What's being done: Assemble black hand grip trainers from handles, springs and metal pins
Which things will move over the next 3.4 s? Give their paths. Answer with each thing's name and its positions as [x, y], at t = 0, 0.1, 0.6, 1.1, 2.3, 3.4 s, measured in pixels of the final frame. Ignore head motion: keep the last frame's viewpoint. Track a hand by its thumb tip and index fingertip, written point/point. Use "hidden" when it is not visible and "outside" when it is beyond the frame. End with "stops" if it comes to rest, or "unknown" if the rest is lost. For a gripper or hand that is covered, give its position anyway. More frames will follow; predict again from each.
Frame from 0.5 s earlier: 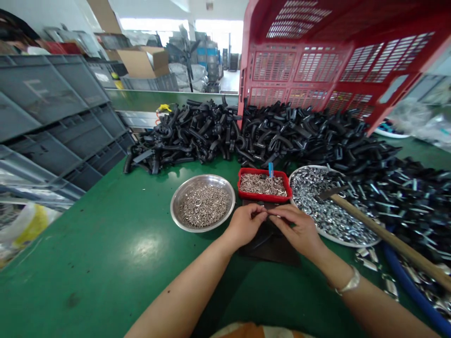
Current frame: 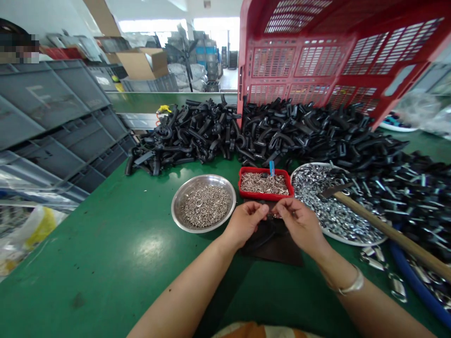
left hand: [269, 206]/[265, 214] [265, 203]/[262, 213] [261, 212]/[267, 209] [257, 212]/[261, 213] [272, 216]/[270, 217] [277, 249]/[276, 220]
right hand: [278, 210]/[276, 211] [277, 213]/[277, 216] [277, 217]/[276, 219] [276, 220]/[273, 222] [286, 240]/[273, 225] [403, 261]/[393, 237]

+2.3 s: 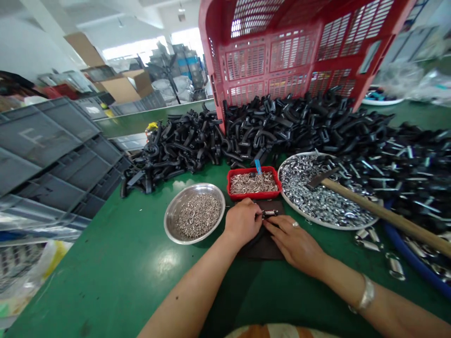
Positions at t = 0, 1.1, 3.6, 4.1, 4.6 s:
black hand grip trainer: [262, 223] [264, 219] [161, 272] stops
wooden-handled hammer: [370, 207] [365, 207] [379, 220] stops
left hand: [260, 215]/[260, 215] [268, 247]/[264, 218] [150, 300]/[141, 288] [220, 165]/[213, 152] [201, 177]/[195, 178]
right hand: [277, 236]/[263, 223] [390, 239]/[378, 216] unknown

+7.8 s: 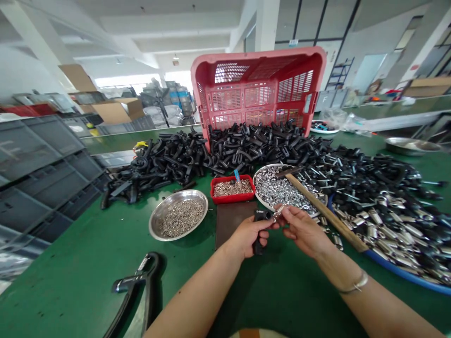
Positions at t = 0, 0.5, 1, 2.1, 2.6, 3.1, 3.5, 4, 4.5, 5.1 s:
black grip handle with adjuster slot: [259, 233] [251, 232] [250, 232] [243, 223] stops
metal coil spring: [278, 212] [270, 212] [259, 204] hidden hidden hidden [248, 204] hidden hidden [243, 205]
left hand: [275, 220]/[272, 219] [266, 220]/[264, 220] [248, 209]/[256, 219] [241, 205]/[250, 214] [241, 205]/[248, 211] stops
right hand: [281, 211]/[275, 211] [271, 211]/[268, 211] [260, 206]/[253, 202] unknown

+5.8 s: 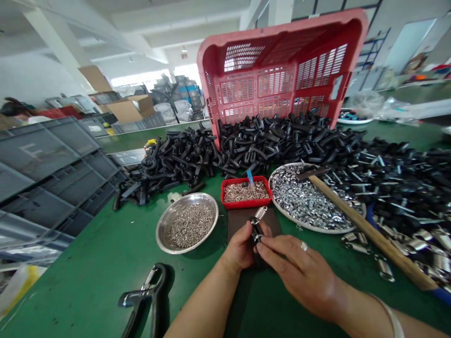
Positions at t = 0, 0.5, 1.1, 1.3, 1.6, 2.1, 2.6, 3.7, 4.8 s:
black grip handle with adjuster slot: [255, 237] [259, 224] [256, 224] [256, 225] [259, 227] [264, 236] [262, 229] [262, 229] [262, 236]
metal coil spring: [261, 213] [255, 205] [254, 209] [253, 210] [259, 213] [269, 223] [279, 232] stops
adjustment bolt with black knob: [258, 238] [272, 221] [269, 220] [271, 221] [273, 224] [269, 242] [264, 240] [264, 240] hidden
left hand: [248, 220]/[260, 237] [264, 219]/[269, 221] [260, 211]/[262, 219] [260, 211]/[261, 221] [264, 213]/[265, 225] [281, 258]/[268, 240] [252, 205]/[245, 198] [263, 214]/[266, 213] [272, 247]/[271, 219]
right hand: [277, 262]/[257, 251] [274, 226]/[275, 230] [272, 221]/[276, 226] [272, 221]/[274, 223] [273, 223]/[278, 232] [278, 233]/[269, 224] [301, 217]/[303, 213] [337, 207]/[341, 207] [345, 213]/[349, 210]

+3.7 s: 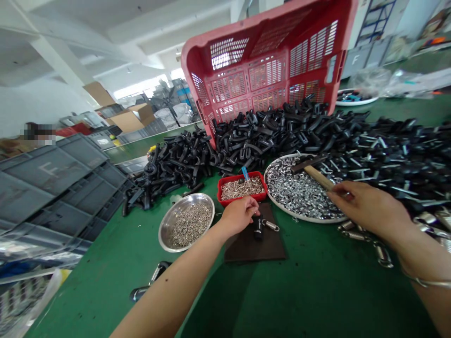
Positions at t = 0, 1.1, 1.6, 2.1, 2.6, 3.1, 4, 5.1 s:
wooden-handled hammer: [342, 195] [344, 200] [303, 242] [305, 228] [342, 206] stops
black grip handle with adjuster slot: [256, 224] [252, 230] [249, 223] [249, 224] [248, 216] [255, 227] [254, 232] [258, 231]
metal coil spring: [271, 225] [271, 227] [268, 222] [269, 222] [264, 201] [266, 204] stops
left hand: [255, 209]/[259, 208] [264, 240]/[263, 213] [263, 240]/[251, 216] [263, 240]/[251, 216] [276, 232]/[248, 212] [187, 191]/[183, 196] unknown
right hand: [329, 196]/[335, 195] [339, 201]/[344, 198] [332, 262]/[307, 230] [324, 252]/[308, 219] [293, 212]/[289, 208] [258, 208]/[262, 213] stops

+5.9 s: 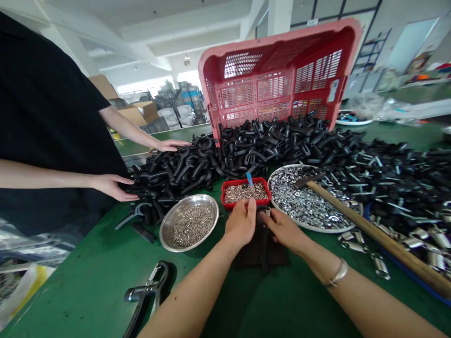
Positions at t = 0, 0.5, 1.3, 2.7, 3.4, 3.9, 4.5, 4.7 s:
black grip handle with adjuster slot: [264, 241] [256, 236] [250, 241] [250, 241] [254, 242] [257, 247] [249, 222] [246, 217]
black curved grip handle: [259, 212] [253, 214] [251, 224] [251, 224] [257, 224] [251, 222] [251, 243] [252, 241]
metal coil spring: [268, 213] [263, 221] [268, 233] [268, 233] [266, 232] [266, 232] [265, 227] [262, 222]
adjustment bolt with black knob: hidden [264, 240] [262, 253] [262, 253] [262, 252] [262, 254] [250, 220] [246, 210]
left hand: [257, 204]/[256, 207] [278, 252]/[254, 210] [247, 198]/[246, 194] [250, 220]/[253, 216] [257, 223]/[253, 224] [269, 263]/[256, 230] [258, 223]/[250, 232] [253, 222]/[245, 228]
right hand: [261, 213]/[266, 223] [265, 203]/[266, 212] [259, 191]/[260, 193] [273, 224]/[271, 226] [277, 233]/[268, 224] [282, 238]/[269, 225] [273, 227]/[267, 223] [267, 221]/[264, 223]

